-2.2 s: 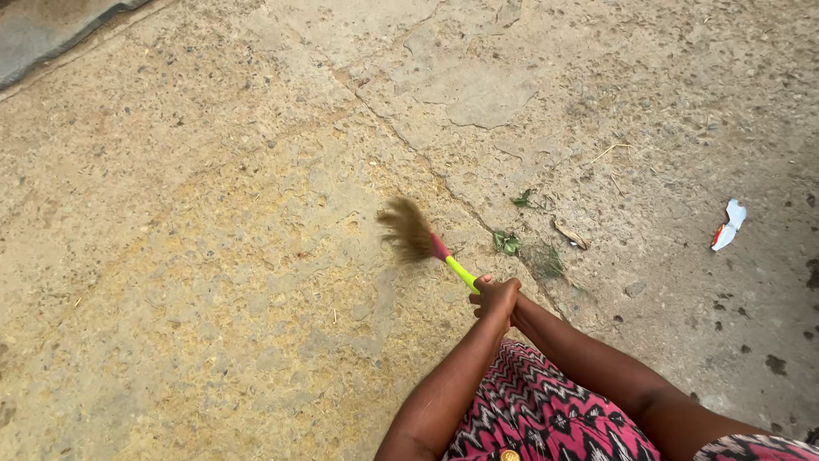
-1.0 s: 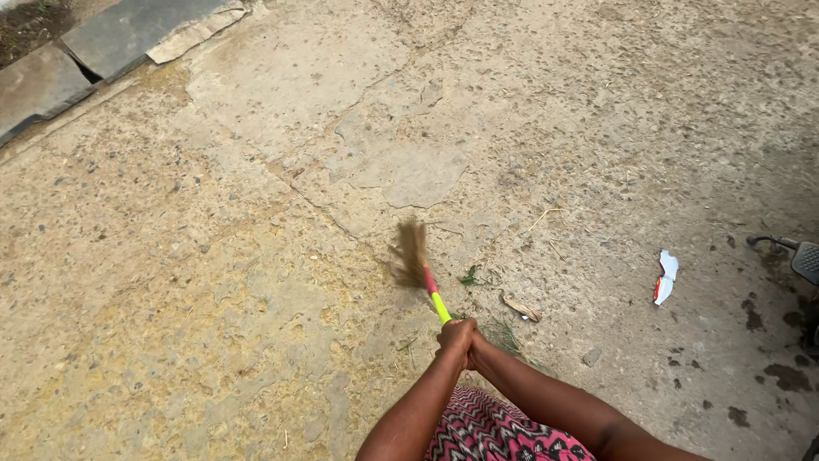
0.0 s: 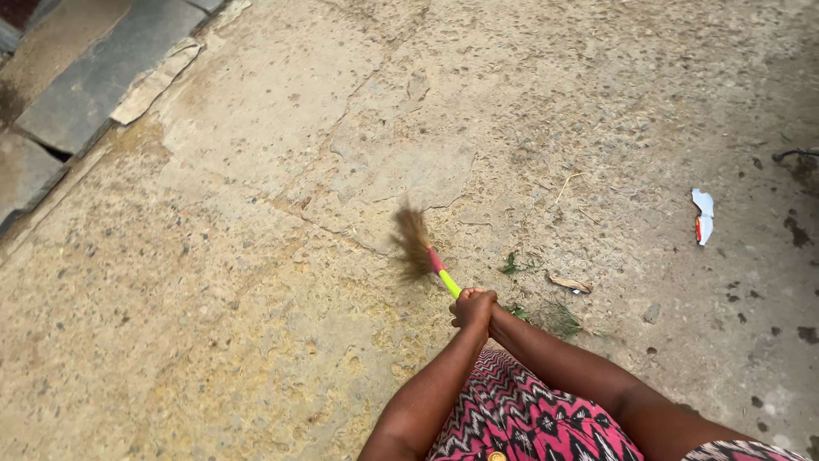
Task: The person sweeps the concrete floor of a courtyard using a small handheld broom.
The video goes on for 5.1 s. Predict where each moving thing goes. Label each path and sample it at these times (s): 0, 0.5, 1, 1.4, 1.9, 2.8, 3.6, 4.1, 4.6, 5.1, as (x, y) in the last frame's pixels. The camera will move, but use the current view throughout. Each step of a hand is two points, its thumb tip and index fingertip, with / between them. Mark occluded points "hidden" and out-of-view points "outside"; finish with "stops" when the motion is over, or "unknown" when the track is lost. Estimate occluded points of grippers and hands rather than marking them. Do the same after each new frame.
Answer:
grass broom with green and pink handle: (436, 262) (404, 221) (426, 188) (498, 136) (540, 157) (568, 219) (421, 337) (523, 236) (464, 234) (509, 232)
left hand: (495, 297)/(483, 294) (459, 261)/(452, 262) (465, 216)/(461, 221) (522, 193)/(515, 197) (562, 213)/(554, 218) (493, 293)/(493, 286) (399, 335)/(382, 332) (443, 255)/(453, 250) (443, 236)/(431, 246) (442, 236)/(438, 243)
right hand: (458, 290)/(454, 301) (431, 265)/(426, 274) (436, 210)/(430, 217) (496, 186)/(489, 190) (536, 208)/(528, 209) (491, 274)/(488, 265) (408, 335)/(407, 320) (450, 261)/(446, 252) (446, 238)/(439, 227) (449, 239)/(449, 230)

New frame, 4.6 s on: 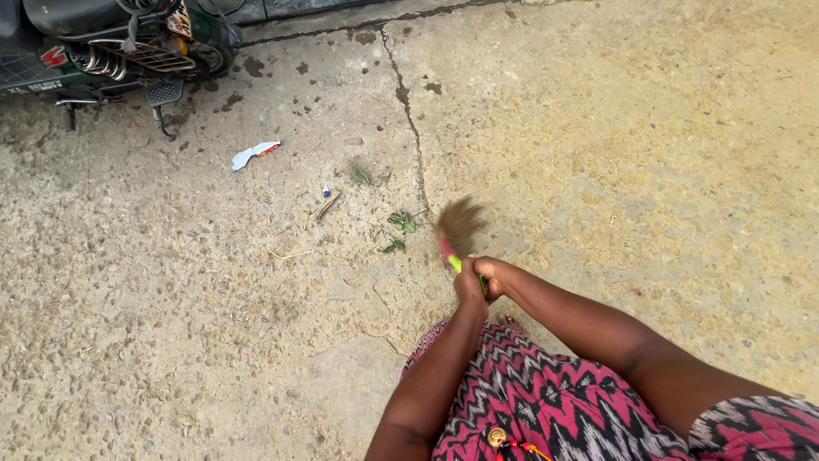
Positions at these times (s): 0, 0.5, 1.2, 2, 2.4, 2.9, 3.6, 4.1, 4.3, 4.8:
grass broom with green and pink handle: (448, 250) (425, 210) (344, 261) (399, 226) (474, 133) (435, 184) (470, 151) (379, 94) (464, 67) (412, 97)
left hand: (470, 258)/(480, 268) (477, 252)/(480, 255) (422, 266)/(423, 276) (461, 241)/(468, 251) (509, 187)/(512, 193) (500, 195)/(508, 203) (477, 160)/(490, 172) (461, 129)/(461, 136) (485, 115)/(489, 120) (484, 105)/(488, 113)
right hand: (462, 263)/(456, 279) (462, 258)/(455, 265) (406, 275)/(404, 285) (453, 246)/(451, 260) (498, 198)/(494, 206) (494, 207)/(500, 215) (469, 170)/(469, 179) (454, 143)/(449, 151) (480, 122)/(473, 131) (474, 113)/(477, 119)

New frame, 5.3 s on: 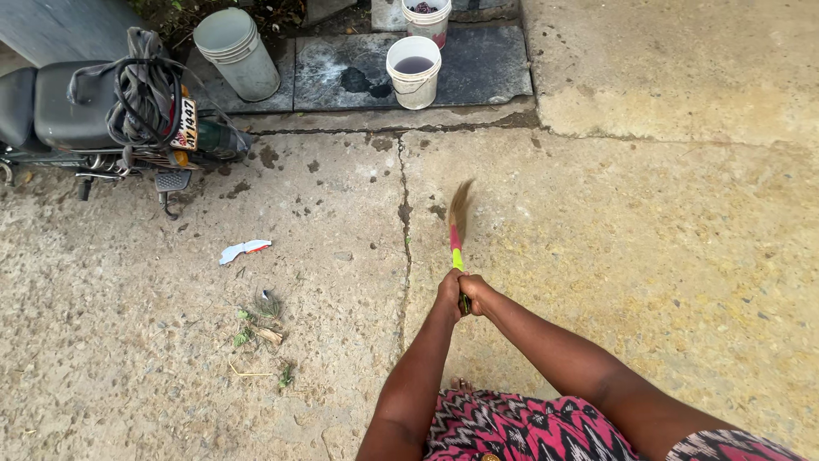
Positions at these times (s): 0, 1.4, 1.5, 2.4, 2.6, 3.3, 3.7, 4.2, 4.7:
grass broom with green and pink handle: (456, 237) (257, 247) (276, 218) (251, 211) (262, 198) (224, 179) (185, 239) (165, 178) (90, 237)
left hand: (462, 271)/(468, 277) (344, 243)/(349, 249) (344, 235)/(349, 241) (304, 216)/(309, 223) (291, 204)/(300, 211) (261, 197)/(265, 200) (234, 218)/(238, 221) (203, 205)/(214, 207) (167, 210)/(175, 218)
right hand: (454, 276)/(449, 284) (329, 256)/(332, 262) (335, 246)/(332, 253) (297, 225)/(300, 232) (283, 208)/(284, 218) (256, 200)/(254, 199) (224, 222)/(224, 219) (197, 202)/(196, 204) (146, 218)/(150, 220)

